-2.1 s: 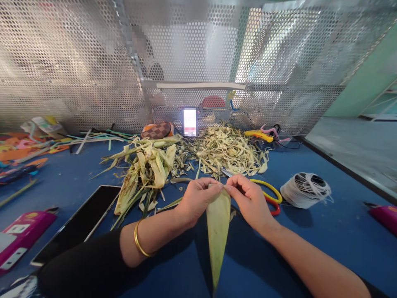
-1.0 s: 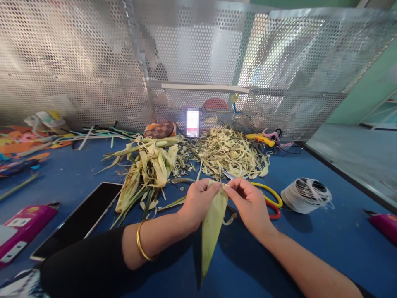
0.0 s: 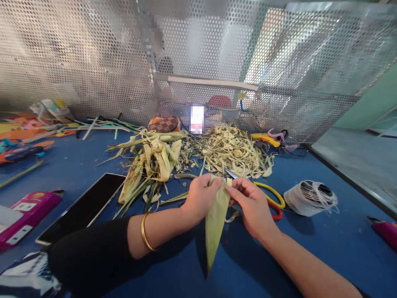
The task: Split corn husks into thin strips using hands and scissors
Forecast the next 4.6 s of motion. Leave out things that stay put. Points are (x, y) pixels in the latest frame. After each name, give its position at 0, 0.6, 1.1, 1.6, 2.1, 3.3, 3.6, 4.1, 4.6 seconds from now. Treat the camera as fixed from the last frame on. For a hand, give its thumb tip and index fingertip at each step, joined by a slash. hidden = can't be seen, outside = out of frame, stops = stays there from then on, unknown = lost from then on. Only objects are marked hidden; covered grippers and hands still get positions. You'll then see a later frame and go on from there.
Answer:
pale green corn husk: (215, 220) (216, 219) (214, 218) (217, 213) (217, 210) (217, 201) (216, 200) (218, 197) (218, 191)
left hand: (222, 179)/(219, 190) (221, 177)/(217, 187) (219, 174)/(213, 186) (227, 180)/(223, 187) (222, 178)/(220, 185) (223, 178)/(222, 182) (222, 176)/(221, 181) (222, 175)/(220, 180) (228, 178)/(224, 187)

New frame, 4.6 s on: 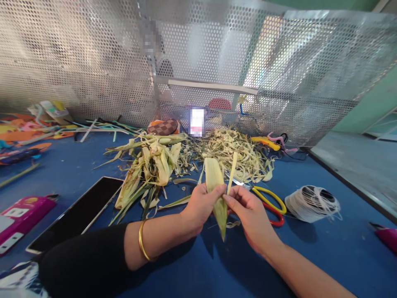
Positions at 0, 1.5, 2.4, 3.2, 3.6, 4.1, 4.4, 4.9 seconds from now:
pale green corn husk: (218, 196) (222, 198) (231, 243) (227, 248) (222, 238) (228, 237) (225, 234) (222, 232)
left hand: (229, 183)/(224, 192) (239, 194)/(228, 201) (234, 190)/(230, 199) (230, 194)/(228, 203) (229, 188)/(227, 196) (233, 188)/(226, 200) (229, 185)/(222, 198) (233, 188)/(228, 198)
right hand: (222, 195)/(227, 202) (251, 182)/(249, 184) (232, 193)/(234, 197) (231, 194)/(236, 203) (228, 192)/(231, 194) (229, 191)/(232, 197) (228, 191)/(234, 197) (230, 193)/(236, 200)

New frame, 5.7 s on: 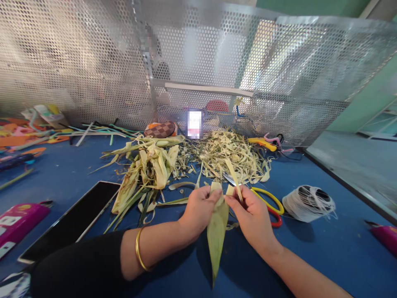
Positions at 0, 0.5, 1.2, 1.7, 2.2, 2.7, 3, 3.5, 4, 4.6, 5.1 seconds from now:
pale green corn husk: (216, 228) (214, 224) (214, 215) (210, 205) (210, 213) (233, 241) (237, 238) (232, 238) (229, 235) (228, 236) (224, 232)
left hand: (225, 189)/(222, 200) (219, 187)/(217, 198) (217, 184)/(213, 196) (211, 179)/(209, 189) (212, 179)/(209, 190) (237, 203)/(233, 206) (234, 200)/(225, 201) (230, 196)/(224, 198) (229, 194)/(227, 201) stops
right hand: (226, 197)/(231, 204) (220, 201)/(229, 208) (222, 203)/(233, 213) (234, 202)/(236, 214) (329, 195)/(312, 207) (230, 193)/(233, 196) (231, 193)/(233, 197) (229, 194)/(231, 198) (229, 194)/(232, 201) (229, 194)/(230, 200) (228, 194)/(230, 198)

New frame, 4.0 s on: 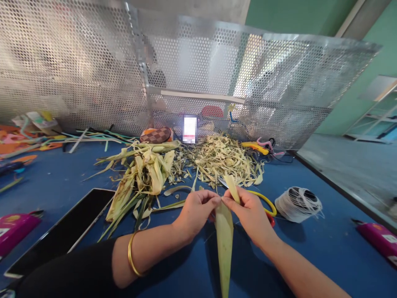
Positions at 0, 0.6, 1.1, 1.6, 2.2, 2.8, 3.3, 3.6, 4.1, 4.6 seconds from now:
pale green corn husk: (224, 238) (223, 239) (218, 236) (215, 236) (218, 236) (219, 229) (218, 215) (220, 214) (218, 208) (230, 201)
left hand: (223, 198)/(222, 205) (223, 196)/(221, 203) (223, 196)/(221, 202) (222, 193)/(217, 204) (225, 195)/(219, 207) (226, 197)/(219, 207) (224, 194)/(219, 204) (226, 197)/(220, 205) (224, 194)/(220, 202) (218, 191)/(213, 199)
right hand: (223, 198)/(226, 204) (223, 198)/(225, 204) (223, 198)/(224, 201) (224, 197)/(225, 202) (227, 196)/(228, 200) (226, 196)/(230, 204) (223, 198)/(225, 204) (228, 196)/(232, 205) (222, 200)/(224, 205) (238, 195)/(239, 202)

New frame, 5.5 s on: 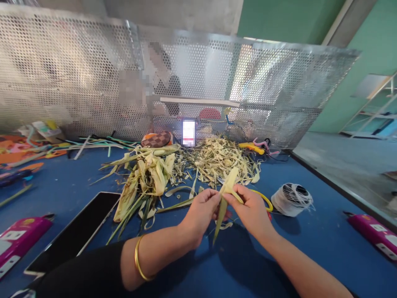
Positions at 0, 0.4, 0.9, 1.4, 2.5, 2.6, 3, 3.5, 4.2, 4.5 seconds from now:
pale green corn husk: (225, 199) (227, 194) (229, 197) (216, 192) (222, 196) (222, 197) (222, 199) (223, 200) (238, 197) (230, 185)
left hand: (225, 194)/(223, 200) (225, 195)/(222, 203) (229, 198)/(229, 212) (228, 180)/(227, 189) (228, 183)/(232, 183) (229, 183)/(232, 182) (229, 184)/(233, 185) (231, 186)/(236, 188) (240, 200)/(241, 216) (226, 186)/(228, 191)
right hand: (225, 195)/(233, 204) (231, 185)/(233, 189) (236, 181)/(237, 187) (243, 179)/(235, 187) (225, 195)/(224, 201) (226, 195)/(226, 201) (227, 195)/(227, 203) (227, 197)/(226, 209) (240, 192)/(239, 199) (248, 183)/(247, 191)

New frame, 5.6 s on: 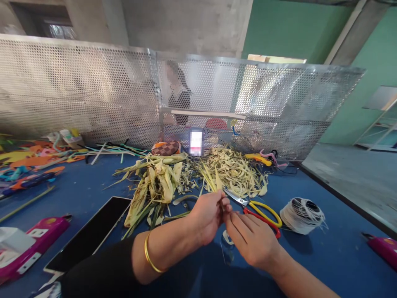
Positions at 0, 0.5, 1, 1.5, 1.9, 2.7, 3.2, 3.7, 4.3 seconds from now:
pale green corn husk: (220, 195) (212, 195) (229, 189) (238, 201) (236, 203) (207, 205) (208, 210) (208, 211) (210, 229)
red and yellow scissors: (257, 211) (257, 211) (257, 211) (257, 211) (257, 211) (254, 211) (231, 223) stops
spool of white string: (301, 216) (301, 216) (301, 216) (301, 216) (301, 216) (301, 216) (301, 216) (301, 216) (306, 232)
left hand: (223, 191)/(225, 196) (213, 178)/(216, 183) (230, 191)/(230, 208) (236, 205)/(230, 209) (233, 207)/(232, 217) (226, 194)/(228, 203) (228, 196)/(228, 205) (231, 201)/(229, 209) (236, 220)/(235, 227)
right hand: (234, 227)/(223, 216) (230, 236)/(219, 224) (236, 205)/(235, 199) (242, 198)/(242, 201) (235, 202)/(236, 208) (266, 220)/(264, 222) (275, 222)/(271, 217) (265, 219)/(266, 223) (241, 243)/(239, 252)

